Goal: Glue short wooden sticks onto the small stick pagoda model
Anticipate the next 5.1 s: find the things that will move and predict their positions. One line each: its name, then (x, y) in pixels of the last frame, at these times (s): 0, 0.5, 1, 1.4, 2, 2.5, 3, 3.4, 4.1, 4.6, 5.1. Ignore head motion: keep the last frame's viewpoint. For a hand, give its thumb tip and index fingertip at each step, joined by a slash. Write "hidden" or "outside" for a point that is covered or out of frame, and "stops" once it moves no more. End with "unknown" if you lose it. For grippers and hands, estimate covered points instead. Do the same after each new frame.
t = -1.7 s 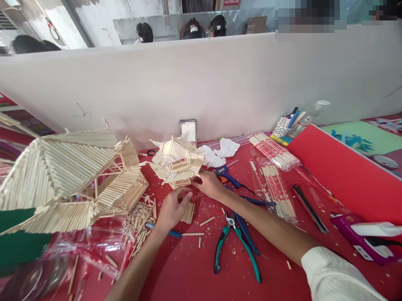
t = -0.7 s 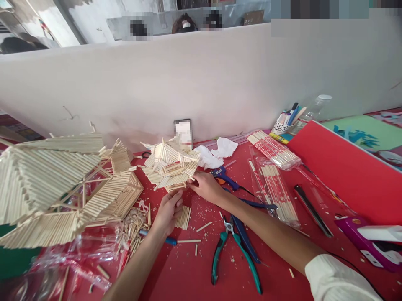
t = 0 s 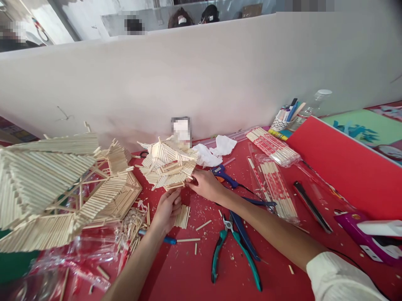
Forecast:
blue hot glue gun: (219, 171) (214, 172) (218, 172) (217, 170) (213, 182) (208, 184) (208, 188) (207, 188) (208, 188) (210, 189) (214, 189)
right hand: (189, 182)/(188, 182) (215, 175)/(222, 175) (222, 179)/(225, 179) (222, 181)/(219, 179) (210, 188)/(215, 190) (205, 188)/(212, 187) (205, 191)/(210, 189) (204, 191)/(209, 189) (205, 193)/(207, 188) (204, 193)/(208, 189) (208, 193)/(212, 191)

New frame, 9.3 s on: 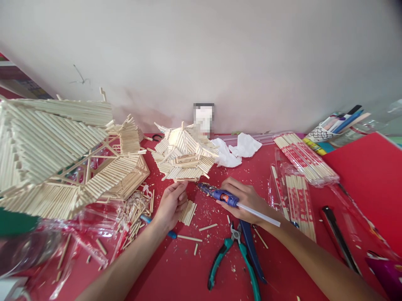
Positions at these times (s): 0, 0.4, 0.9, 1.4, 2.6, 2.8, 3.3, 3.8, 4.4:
blue hot glue gun: (225, 196) (225, 196) (225, 196) (224, 197) (226, 196) (229, 196) (228, 192) (230, 191) (237, 167)
short wooden stick: (185, 180) (185, 180) (185, 180) (186, 180) (186, 180) (186, 180) (186, 180) (187, 181) (163, 182)
left hand: (190, 182)/(184, 187) (191, 182)/(186, 187) (191, 182)/(185, 187) (191, 181)/(186, 187) (190, 182)/(185, 189) (189, 182)/(184, 189) (190, 182)/(186, 187) (190, 182)/(185, 189) (166, 186)/(165, 188)
right hand: (218, 200)/(220, 196) (218, 199)/(219, 195) (218, 198)/(219, 195) (218, 200)/(219, 196) (219, 199)/(221, 197) (221, 200)/(222, 197) (219, 196)/(223, 193) (222, 194)/(225, 195) (237, 181)/(236, 181)

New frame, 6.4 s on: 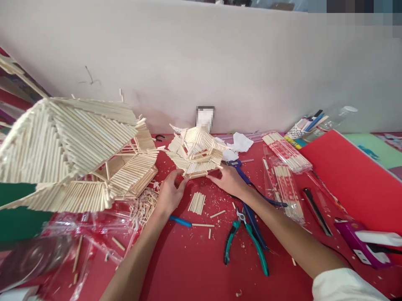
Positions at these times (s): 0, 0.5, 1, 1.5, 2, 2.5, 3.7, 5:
left hand: (186, 179)/(184, 173) (189, 182)/(189, 176) (190, 181)/(190, 175) (190, 182)/(189, 176) (189, 182)/(188, 177) (187, 180)/(179, 185) (183, 178)/(183, 179) (197, 182)/(199, 184)
right hand: (208, 175)/(206, 169) (209, 175)/(210, 170) (210, 175)/(213, 174) (209, 175)/(213, 173) (213, 177)/(216, 170) (223, 169)/(214, 168) (209, 176)/(201, 170) (220, 176)/(213, 180)

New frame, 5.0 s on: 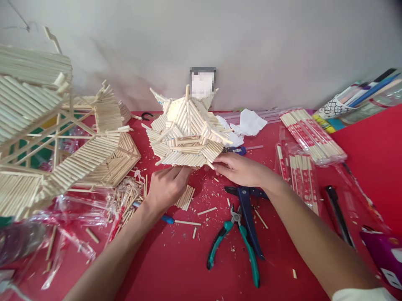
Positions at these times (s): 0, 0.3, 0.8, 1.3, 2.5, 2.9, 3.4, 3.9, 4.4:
right hand: (212, 167)/(202, 172) (216, 167)/(205, 175) (215, 167)/(206, 177) (214, 167)/(207, 178) (214, 167)/(204, 175) (211, 171)/(204, 172) (207, 167)/(201, 168) (204, 166)/(198, 163) (195, 175)/(196, 160)

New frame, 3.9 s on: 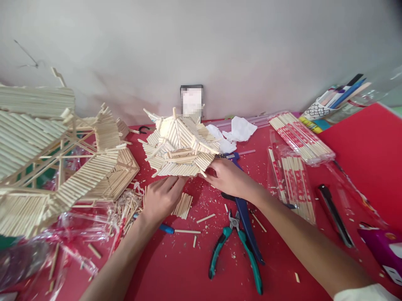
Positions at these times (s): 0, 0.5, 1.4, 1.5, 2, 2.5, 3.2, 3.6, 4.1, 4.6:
left hand: (174, 183)/(183, 184) (176, 182)/(183, 184) (176, 183)/(184, 183) (177, 182)/(184, 183) (178, 182)/(185, 182) (186, 190)/(192, 188) (186, 183)/(183, 187) (188, 181)/(184, 185) (187, 181)/(187, 187) (181, 193)/(181, 202)
right hand: (199, 175)/(194, 172) (192, 184)/(192, 168) (194, 180)/(195, 173) (194, 180)/(194, 173) (195, 181)/(195, 171) (196, 181)/(201, 179) (196, 179)/(193, 172) stops

